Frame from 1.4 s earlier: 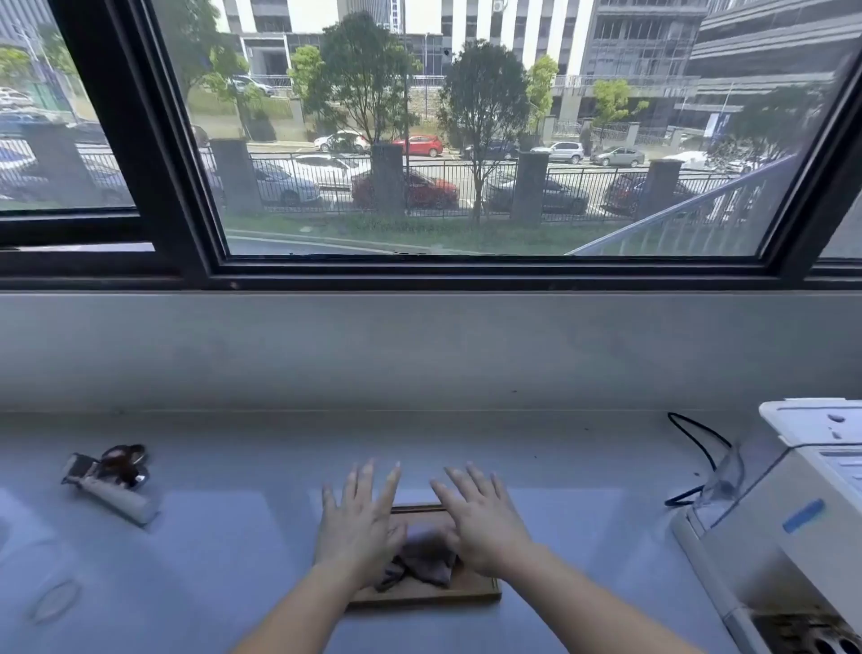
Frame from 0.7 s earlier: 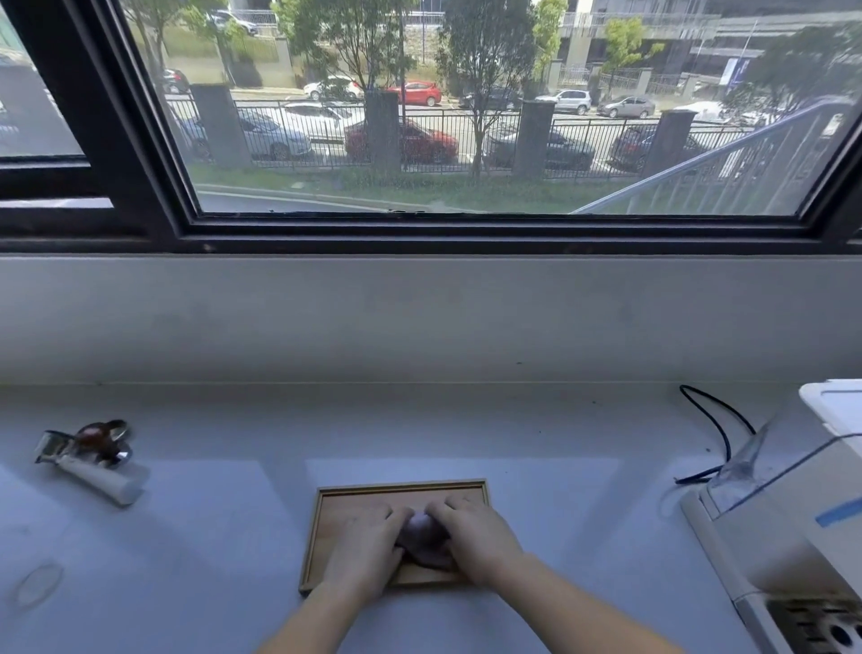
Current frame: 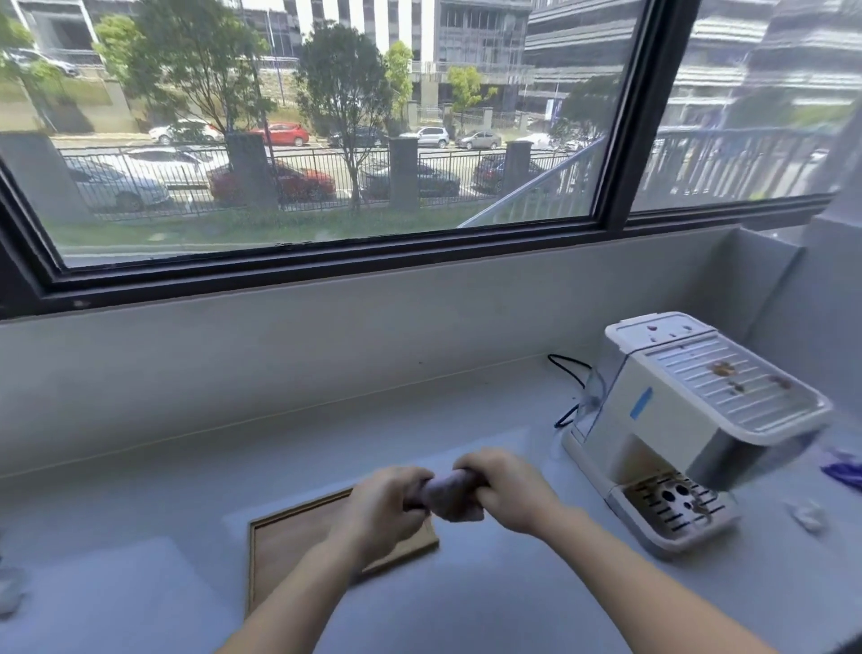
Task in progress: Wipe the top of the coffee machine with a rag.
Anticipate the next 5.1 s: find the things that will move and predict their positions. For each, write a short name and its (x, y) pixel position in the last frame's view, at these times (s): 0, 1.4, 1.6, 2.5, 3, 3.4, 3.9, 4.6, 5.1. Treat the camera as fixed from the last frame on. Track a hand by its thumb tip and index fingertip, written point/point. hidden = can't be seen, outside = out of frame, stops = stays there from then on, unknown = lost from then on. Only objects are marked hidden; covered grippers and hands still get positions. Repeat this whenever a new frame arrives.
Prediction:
gray-purple rag: (450, 495) (825, 407) (822, 379) (778, 378) (762, 373) (745, 365) (713, 356) (723, 358) (720, 343)
left hand: (419, 511)/(432, 483) (809, 441)/(794, 390) (775, 433)/(763, 419) (770, 428)/(764, 421) (763, 426)/(757, 419) (760, 425)/(758, 420) (755, 416)/(755, 421) stops
right hand: (485, 489)/(459, 475) (809, 411)/(789, 384) (818, 387)/(812, 371) (757, 390)/(735, 373) (758, 374)/(735, 369) (737, 365)/(716, 361) (700, 362)/(675, 351) (715, 361)/(693, 351) (721, 347)/(697, 339)

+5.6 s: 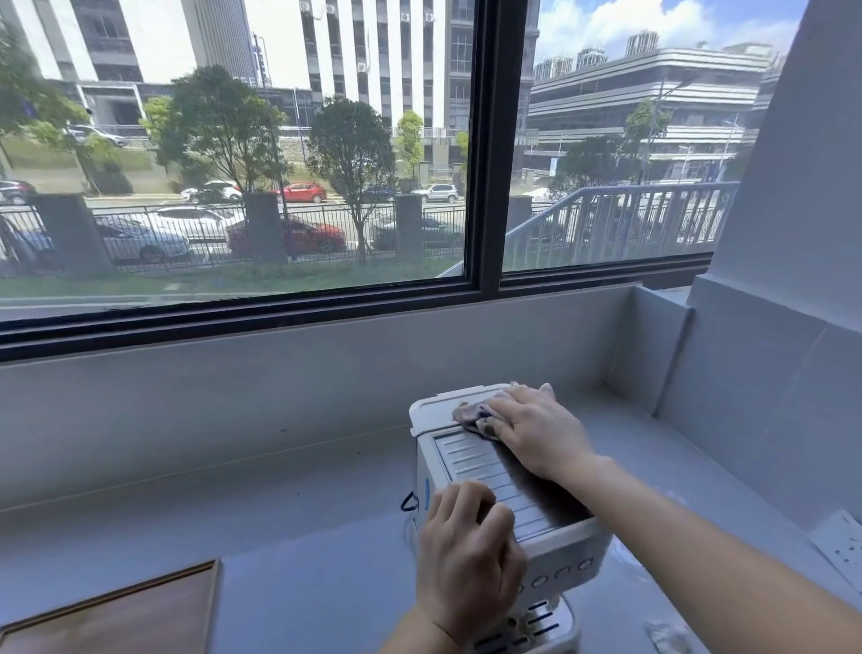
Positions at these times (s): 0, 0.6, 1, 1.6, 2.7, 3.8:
gray-purple rag: (490, 414) (474, 396) (462, 395) (472, 403) (535, 449) (530, 461)
left hand: (503, 524)/(497, 529) (502, 525)/(496, 531) (500, 524)/(497, 531) (502, 526)/(498, 529) (500, 523)/(501, 528) (527, 487)/(548, 436)
right hand: (494, 413)/(490, 410) (469, 389)/(465, 394) (449, 395)/(443, 399) (466, 404)/(462, 406) (547, 462)/(524, 445) (561, 461)/(554, 437)

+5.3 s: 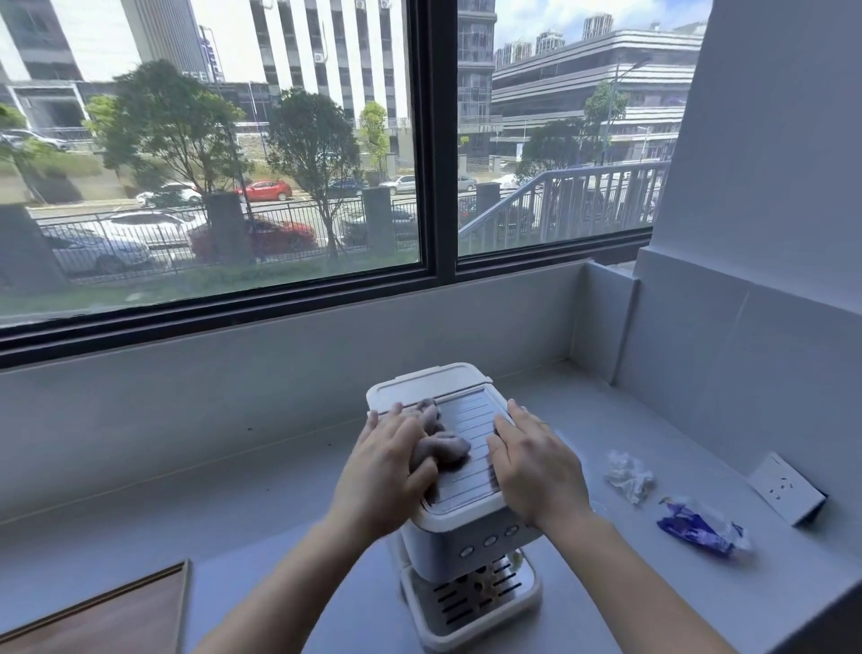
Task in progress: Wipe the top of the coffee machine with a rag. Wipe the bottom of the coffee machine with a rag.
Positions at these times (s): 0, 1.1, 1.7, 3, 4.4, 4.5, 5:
gray-purple rag: (434, 440) (418, 405) (454, 482) (563, 466) (543, 600) (538, 602) (535, 593)
left hand: (423, 461)/(428, 446) (404, 417)/(420, 387) (452, 515)/(467, 469) (483, 450)/(475, 439) outside/(447, 614) outside/(446, 611) outside/(444, 608)
right hand: (496, 432)/(493, 420) (495, 440)/(497, 404) (501, 434)/(496, 412) (561, 447)/(542, 431) (552, 610)/(546, 573) (547, 612)/(543, 574) (549, 597)/(534, 583)

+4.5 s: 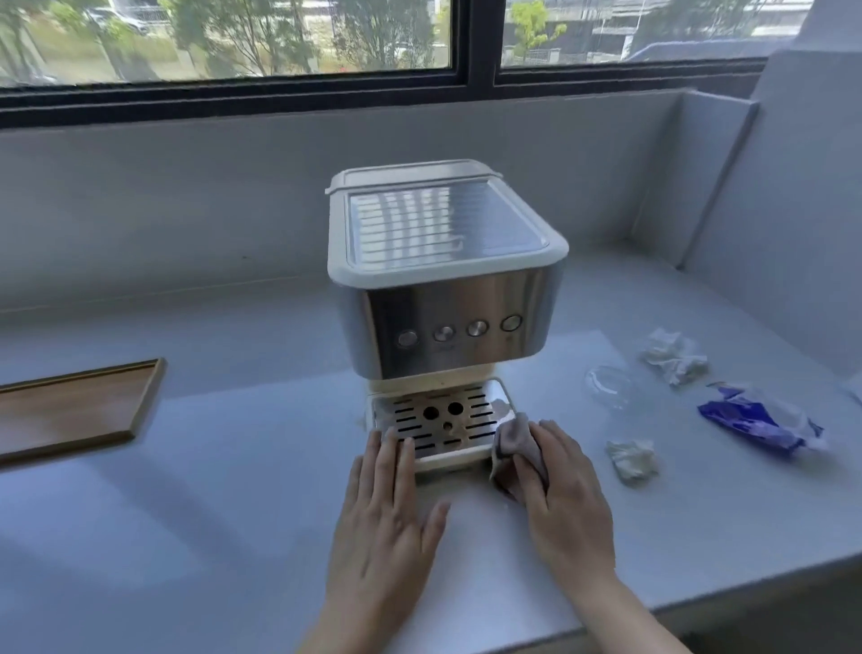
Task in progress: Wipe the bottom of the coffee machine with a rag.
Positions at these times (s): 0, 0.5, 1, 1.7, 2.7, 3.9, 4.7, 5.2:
gray-purple rag: (516, 452) (514, 442) (508, 428) (467, 427) (439, 424) (464, 414) (423, 431) (458, 414)
left hand: (440, 502)/(404, 440) (437, 505)/(402, 436) (437, 504)/(402, 435) (434, 505)/(402, 435) (431, 503)/(403, 432) (428, 506)/(405, 438) (408, 505)/(398, 460) (409, 509)/(402, 460)
right hand: (525, 462)/(530, 425) (530, 448)/(515, 431) (516, 422)/(507, 414) (465, 450)/(459, 426) (437, 418)/(434, 396) (477, 411)/(470, 404) (436, 420)/(423, 414) (474, 404)/(455, 395)

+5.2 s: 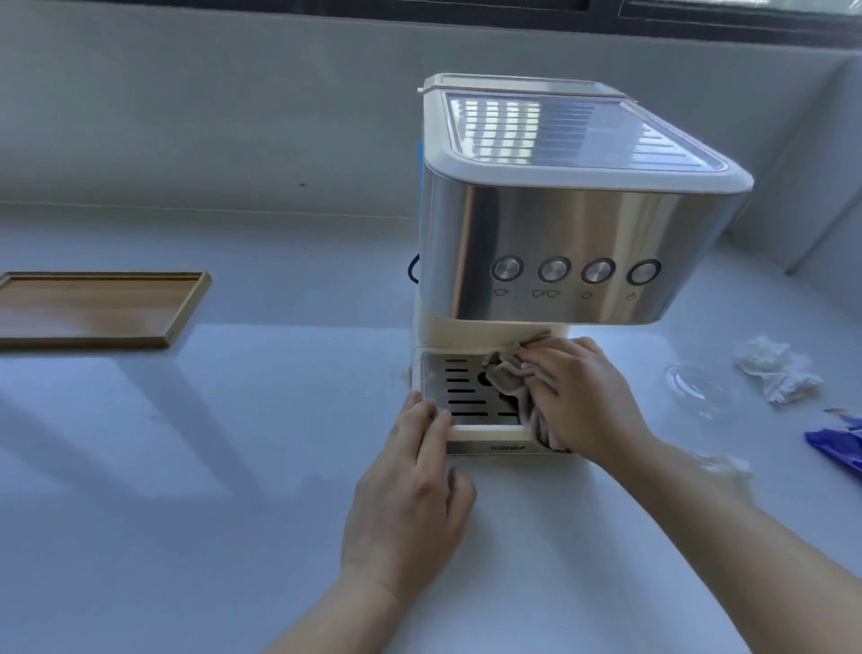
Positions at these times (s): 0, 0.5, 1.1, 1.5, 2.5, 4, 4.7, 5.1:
gray-purple rag: (520, 386) (540, 391) (484, 399) (478, 385) (419, 409) (632, 473) (631, 491) (676, 490)
left hand: (449, 479)/(449, 424) (442, 476)/(446, 419) (458, 461)/(441, 403) (496, 403)/(480, 386) (408, 442)/(416, 443) (469, 450)/(459, 392) (453, 452)/(456, 395) (454, 452)/(456, 395)
right hand: (538, 379)/(517, 364) (552, 379)/(531, 366) (552, 390)/(544, 368) (557, 389)/(540, 369) (551, 399)/(544, 376) (615, 491)/(609, 471) (604, 514)/(604, 459) (647, 512)/(659, 454)

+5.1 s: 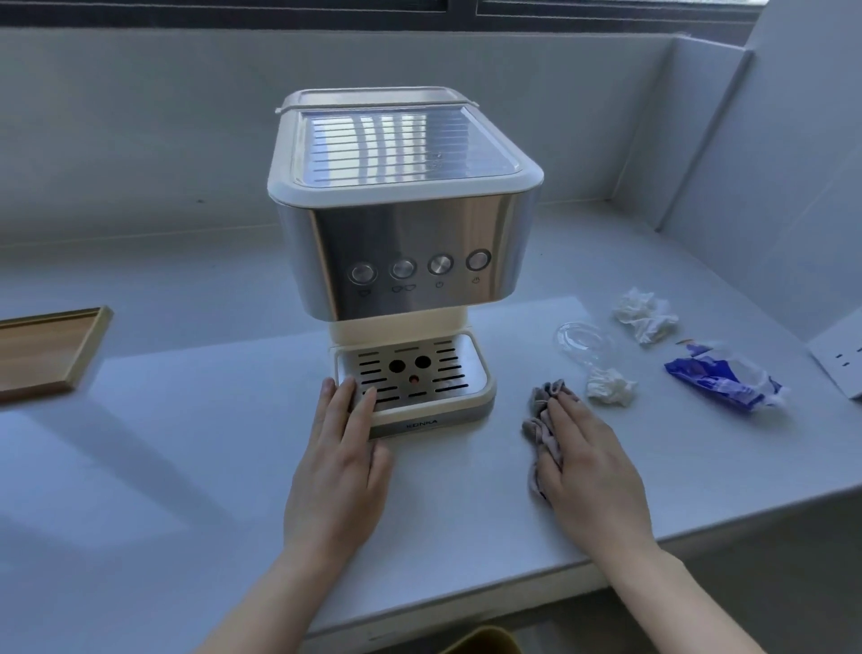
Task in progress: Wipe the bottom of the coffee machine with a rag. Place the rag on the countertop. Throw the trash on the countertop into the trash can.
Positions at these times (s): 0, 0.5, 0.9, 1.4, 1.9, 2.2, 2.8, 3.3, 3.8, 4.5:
gray-purple rag: (545, 432) (430, 468) (353, 502) (334, 513) outside outside outside outside stops
left hand: (372, 438)/(368, 386) (360, 432)/(368, 386) (319, 449)/(331, 390) (330, 533)/(337, 473) outside/(1, 478) outside outside outside outside (425, 455)/(406, 344)
right hand: (543, 455)/(549, 405) (436, 492)/(436, 451) (360, 515)/(342, 454) (362, 539)/(339, 493) (21, 543)/outside outside outside outside (66, 390)/(99, 299) (524, 436)/(526, 333)

